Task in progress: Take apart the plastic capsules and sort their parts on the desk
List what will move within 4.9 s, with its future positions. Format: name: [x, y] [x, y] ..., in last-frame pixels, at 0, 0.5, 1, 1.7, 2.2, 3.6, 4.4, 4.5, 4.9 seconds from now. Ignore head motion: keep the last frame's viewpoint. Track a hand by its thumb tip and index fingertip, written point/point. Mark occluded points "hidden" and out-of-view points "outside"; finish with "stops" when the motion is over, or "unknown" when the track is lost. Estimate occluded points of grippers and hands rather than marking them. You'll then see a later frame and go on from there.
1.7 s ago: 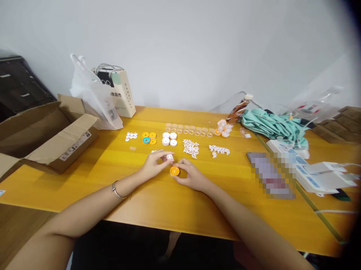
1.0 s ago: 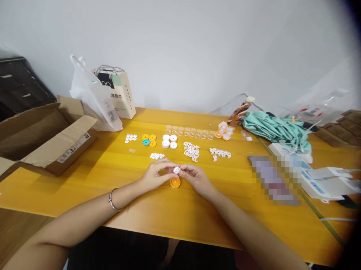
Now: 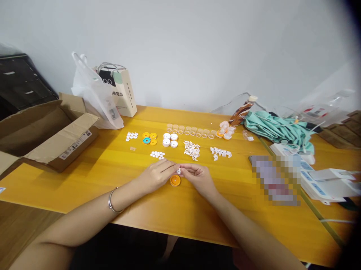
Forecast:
small white dice holder insert: [179, 170] [178, 171] [179, 159] [169, 153] [172, 158] [175, 207] [174, 207] [174, 206] [171, 195]
left hand: [174, 173]/[181, 169] [175, 173]/[180, 170] [178, 164]/[182, 157] [169, 159]/[173, 150] [173, 161]/[176, 154] [173, 209]/[178, 203] [172, 209]/[177, 203] [171, 207]/[177, 200] [168, 198]/[173, 190]
right hand: [180, 171]/[178, 167] [179, 169]/[176, 169] [180, 158]/[184, 157] [203, 146]/[202, 146] [196, 147]/[196, 144] [175, 206]/[173, 203] [174, 208]/[174, 202] [173, 207]/[173, 201] [171, 197]/[167, 193]

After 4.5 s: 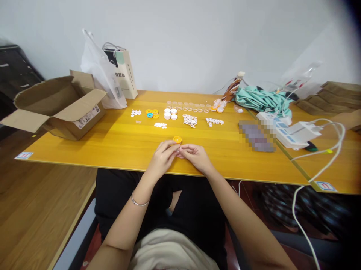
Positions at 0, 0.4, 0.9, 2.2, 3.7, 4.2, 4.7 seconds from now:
small white dice holder insert: [179, 151] [176, 145] [176, 149] [173, 148] [173, 145] [175, 146] hidden
left hand: [177, 151]/[181, 146] [174, 148]/[178, 141] [175, 150]/[178, 146] [174, 150]/[174, 146] [173, 149]/[174, 143] [175, 151]/[176, 140] [175, 151]/[177, 145]
right hand: [179, 151]/[178, 150] [176, 145]/[173, 146] [176, 149]/[173, 149] [174, 146]/[175, 147] [179, 127]/[179, 130] [177, 143]/[180, 141] [217, 125]/[217, 124]

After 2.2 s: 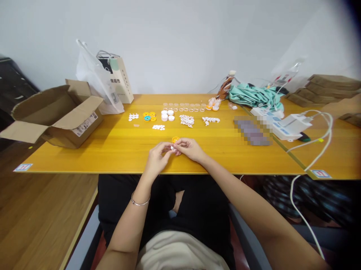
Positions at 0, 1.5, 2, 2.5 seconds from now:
right hand: [174, 146]/[175, 147] [177, 127]/[177, 130] [177, 143]/[179, 141] [214, 122]/[214, 122]

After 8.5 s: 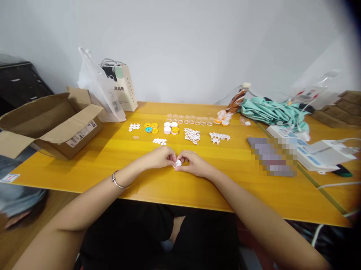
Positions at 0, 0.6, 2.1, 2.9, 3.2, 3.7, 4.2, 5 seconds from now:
left hand: [176, 164]/[176, 164] [178, 162]/[176, 162] [177, 159]/[179, 158] [181, 161]/[180, 160] [168, 145]/[167, 145] [159, 142]/[158, 143] [167, 149]/[167, 149] [176, 159]/[174, 159]

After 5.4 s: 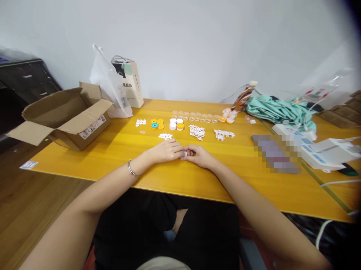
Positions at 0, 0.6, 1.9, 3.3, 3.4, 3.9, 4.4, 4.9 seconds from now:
white capsule base: [184, 154] [184, 154] [183, 153] [184, 150] [187, 144] [185, 147] [176, 131] [161, 125]
left hand: [182, 153]/[180, 154] [184, 154]/[180, 155] [140, 124]/[139, 125] [139, 125]/[137, 127] [142, 120]/[143, 122] [180, 147]/[182, 149] [171, 135]/[173, 136] [159, 126]/[160, 128]
right hand: [181, 159]/[182, 155] [181, 159]/[182, 155] [182, 158]/[181, 153] [183, 153]/[183, 149] [185, 148]/[185, 144] [184, 151]/[182, 143] [188, 145]/[187, 134] [191, 141]/[189, 138]

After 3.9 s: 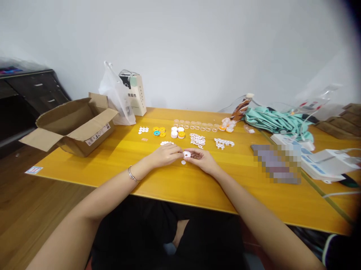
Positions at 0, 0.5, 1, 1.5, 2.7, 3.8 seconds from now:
white capsule base: [187, 154] [178, 139] [163, 133] stops
small white plastic button: [184, 162] [184, 162] [184, 162] [184, 162] [183, 157] [141, 131]
left hand: [182, 155]/[184, 157] [173, 143]/[175, 144] [161, 134]/[162, 135] [180, 157]/[185, 155] [181, 156]/[183, 157] [144, 131]/[143, 130]
right hand: [186, 159]/[183, 151] [189, 153]/[188, 142] [192, 149]/[190, 146] [224, 132]/[224, 130] unknown

